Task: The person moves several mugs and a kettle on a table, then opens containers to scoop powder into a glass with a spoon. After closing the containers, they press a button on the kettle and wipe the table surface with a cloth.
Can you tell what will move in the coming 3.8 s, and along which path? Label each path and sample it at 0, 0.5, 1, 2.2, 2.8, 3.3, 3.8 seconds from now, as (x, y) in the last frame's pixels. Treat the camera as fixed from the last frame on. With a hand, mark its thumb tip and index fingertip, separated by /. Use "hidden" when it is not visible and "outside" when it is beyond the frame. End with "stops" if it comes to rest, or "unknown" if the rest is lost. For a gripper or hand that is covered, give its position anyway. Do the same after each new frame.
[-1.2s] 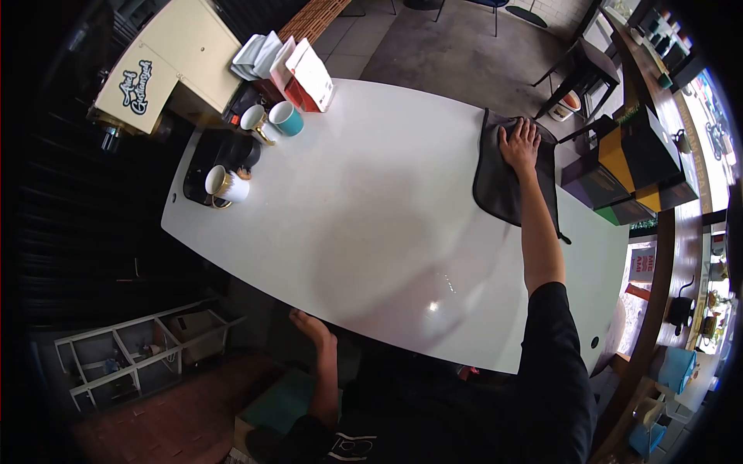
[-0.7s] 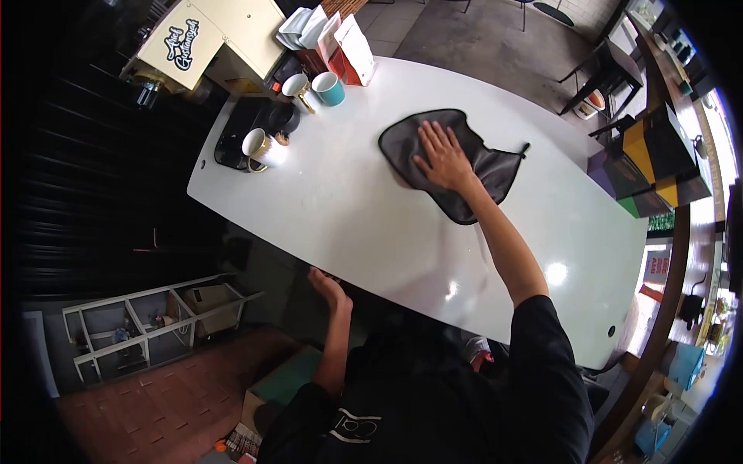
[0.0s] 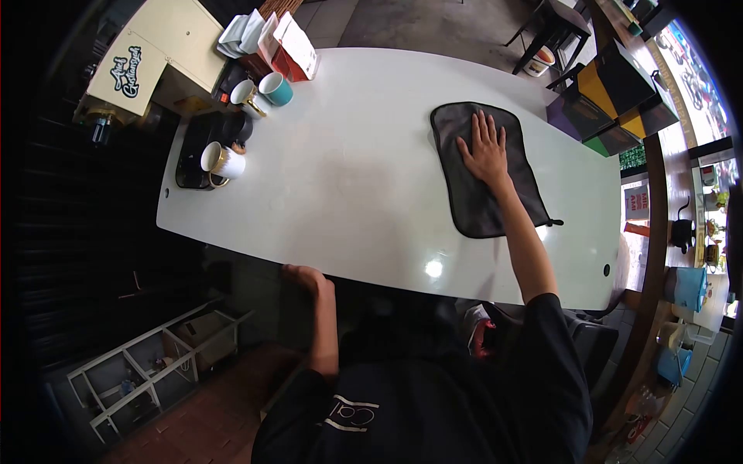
dark gray cleaning cloth: (486, 169) (445, 240) (455, 194) (455, 146) (466, 214) (567, 265) (586, 283)
left hand: (285, 260)/(292, 254) (299, 243)/(291, 248) (435, 195)/(439, 173) (470, 125)/(449, 102) (485, 209)/(457, 172) (586, 280)/(585, 236) (598, 304)/(603, 273)
right hand: (459, 137)/(478, 112) (414, 232)/(439, 199) (440, 174)/(454, 146) (441, 134)/(454, 103) (452, 208)/(463, 176) (562, 257)/(584, 240) (571, 285)/(602, 275)

